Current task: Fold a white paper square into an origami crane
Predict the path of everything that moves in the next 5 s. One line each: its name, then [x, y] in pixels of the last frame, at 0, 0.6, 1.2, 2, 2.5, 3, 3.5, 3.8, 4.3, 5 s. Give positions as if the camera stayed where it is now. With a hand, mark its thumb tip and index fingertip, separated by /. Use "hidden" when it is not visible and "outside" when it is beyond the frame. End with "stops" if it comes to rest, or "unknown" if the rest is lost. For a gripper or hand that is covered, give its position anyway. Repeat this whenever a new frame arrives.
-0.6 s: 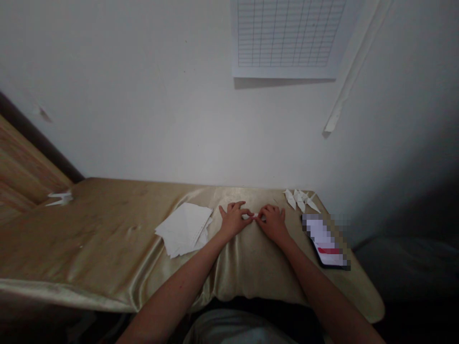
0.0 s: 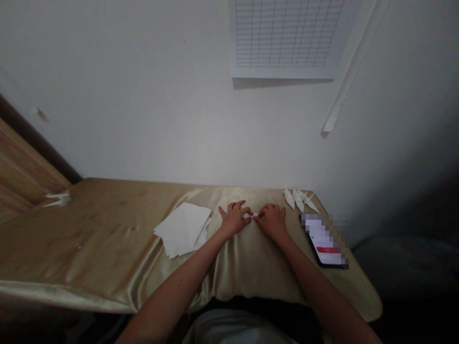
partly folded white paper crane: [255, 217] [253, 218] [254, 219] [254, 217] [254, 217] [254, 218] [258, 208] stops
left hand: [251, 219]/[251, 215] [246, 220]/[251, 215] [245, 221]/[251, 215] [249, 219]/[251, 215] [245, 220]/[249, 211] [246, 219]/[251, 212] [247, 212]/[243, 201] [251, 211]/[251, 211] [251, 211]/[252, 211] [255, 212]/[254, 213]
right hand: [255, 216]/[259, 218] [257, 218]/[257, 217] [265, 220]/[256, 216] [257, 219]/[257, 215] [264, 220]/[258, 214] [257, 215]/[254, 213] [263, 209]/[262, 206] [259, 210]/[260, 209] [255, 211]/[254, 211] [256, 209]/[256, 210]

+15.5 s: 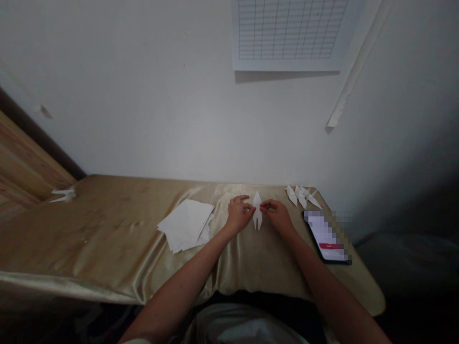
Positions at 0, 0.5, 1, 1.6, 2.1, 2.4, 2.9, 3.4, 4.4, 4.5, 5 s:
partly folded white paper crane: [257, 209] [256, 217] stops
left hand: [254, 208]/[254, 211] [253, 216]/[252, 212] [254, 217]/[256, 209] [258, 219]/[256, 205] [259, 231]/[256, 204] [259, 237]/[255, 204] [257, 222]/[255, 205] unknown
right hand: [260, 208]/[261, 207] [258, 215]/[258, 214] [258, 213]/[256, 213] [259, 213]/[256, 212] [259, 212]/[256, 212] [259, 213]/[256, 212] [258, 217]/[257, 212] [258, 223]/[257, 212] [259, 220]/[257, 213] [261, 216]/[258, 212] [259, 221]/[258, 212]

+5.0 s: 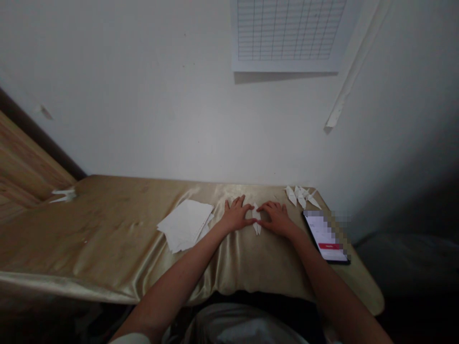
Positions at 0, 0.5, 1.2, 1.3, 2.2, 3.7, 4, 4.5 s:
left hand: [256, 222]/[253, 208] [257, 237]/[253, 208] [257, 227]/[254, 213] [256, 228]/[255, 216] [256, 227]/[253, 204] [250, 215]/[253, 209] [250, 215]/[252, 212] [249, 220]/[253, 213]
right hand: [258, 221]/[257, 212] [259, 234]/[258, 212] [261, 218]/[259, 218] stops

